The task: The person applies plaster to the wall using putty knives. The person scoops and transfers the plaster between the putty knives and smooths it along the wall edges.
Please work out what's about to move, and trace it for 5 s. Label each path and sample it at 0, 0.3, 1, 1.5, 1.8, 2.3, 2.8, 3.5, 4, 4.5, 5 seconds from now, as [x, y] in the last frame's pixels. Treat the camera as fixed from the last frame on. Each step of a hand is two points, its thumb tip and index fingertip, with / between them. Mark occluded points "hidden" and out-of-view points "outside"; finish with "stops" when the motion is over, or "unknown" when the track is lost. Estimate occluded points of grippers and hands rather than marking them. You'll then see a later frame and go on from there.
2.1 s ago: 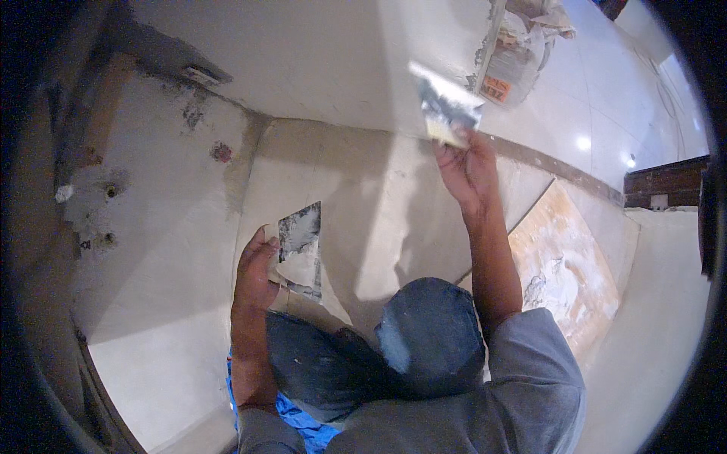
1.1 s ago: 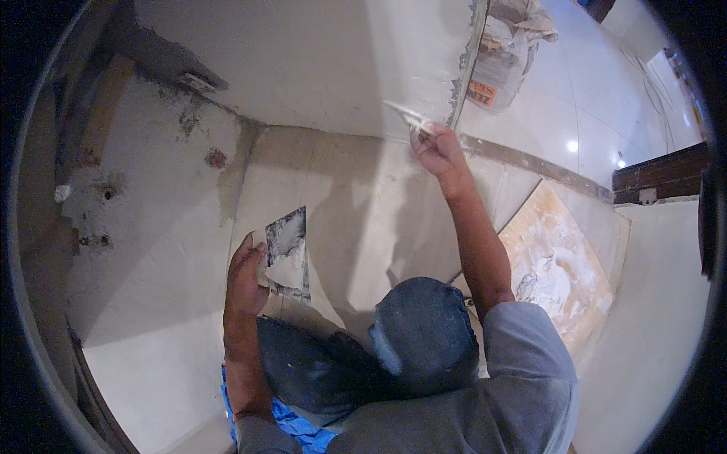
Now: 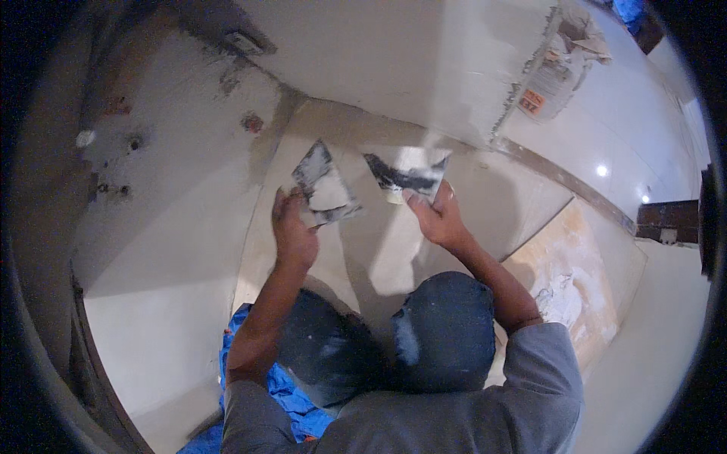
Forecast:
metal putty knife with plaster lump: [324, 188] [330, 185] [347, 198] [343, 206] [343, 202] [293, 202] [302, 203] [304, 206] [313, 207] stops
metal putty knife with pale grip: [407, 174] [362, 187] [391, 198] [385, 201] [386, 200] [447, 167] [463, 151] [474, 122] [459, 154] [461, 146] [522, 106]
left hand: [309, 207]/[299, 186] [323, 211]/[308, 186] [323, 193]/[331, 184] [321, 203]/[325, 193] [322, 216]/[318, 190] [273, 204]/[284, 188] [277, 202]/[287, 188] [282, 207]/[290, 189] [288, 202]/[297, 185] stops
right hand: [414, 193]/[409, 176] [385, 209]/[372, 185] [424, 212]/[397, 185] [422, 208]/[397, 186] [416, 212]/[400, 196] [453, 183]/[449, 176] [463, 156]/[462, 151] [490, 128]/[487, 126] [462, 158]/[459, 152] [470, 143]/[469, 141] [536, 124]/[523, 112]

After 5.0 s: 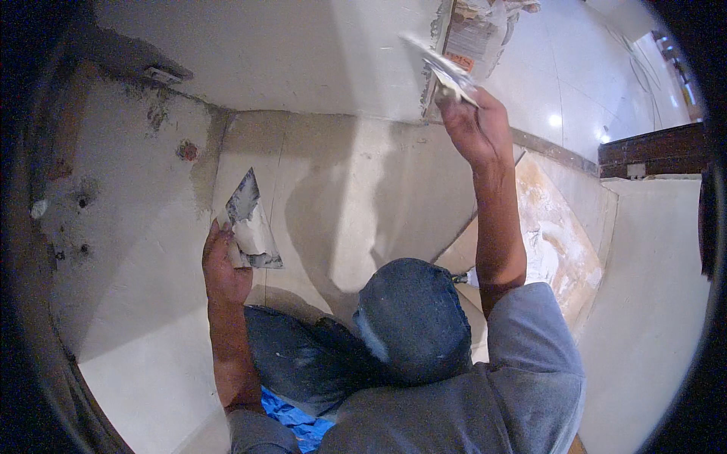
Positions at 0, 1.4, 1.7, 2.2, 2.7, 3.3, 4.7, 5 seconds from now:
metal putty knife with plaster lump: [248, 225] [259, 220] [251, 228] [265, 213] [265, 195] [284, 226] [279, 222] [235, 221]
metal putty knife with pale grip: [443, 73] [403, 125] [401, 94] [403, 125] [313, 181] [337, 201] [322, 227] [372, 172]
left hand: [226, 229]/[233, 210] [232, 225]/[236, 205] [227, 229]/[232, 207] [257, 241]/[235, 215] [259, 221]/[242, 203] [260, 216]/[279, 198] [260, 237]/[252, 208] [219, 227]/[216, 208]
right hand: [462, 88]/[445, 79] [409, 123]/[407, 120] [414, 93]/[407, 89] [425, 155]/[417, 132] [344, 198]/[326, 178] [339, 189]/[327, 173] [360, 238]/[336, 239] [383, 168]/[378, 156]

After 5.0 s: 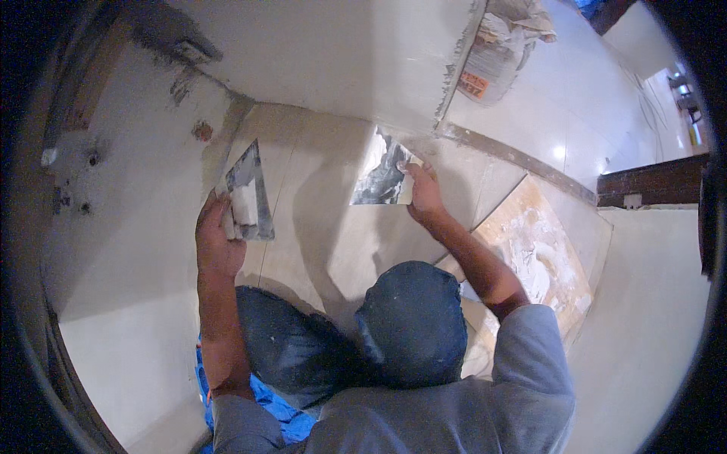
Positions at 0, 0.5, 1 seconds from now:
metal putty knife with plaster lump: [247, 199] [249, 206] [260, 211]
metal putty knife with pale grip: [384, 173] [394, 146] [391, 137]
left hand: [231, 202]/[231, 183] [226, 204]/[237, 188] [237, 206]/[245, 191]
right hand: [396, 170]/[392, 159] [394, 151]/[396, 145] [389, 139]/[389, 133]

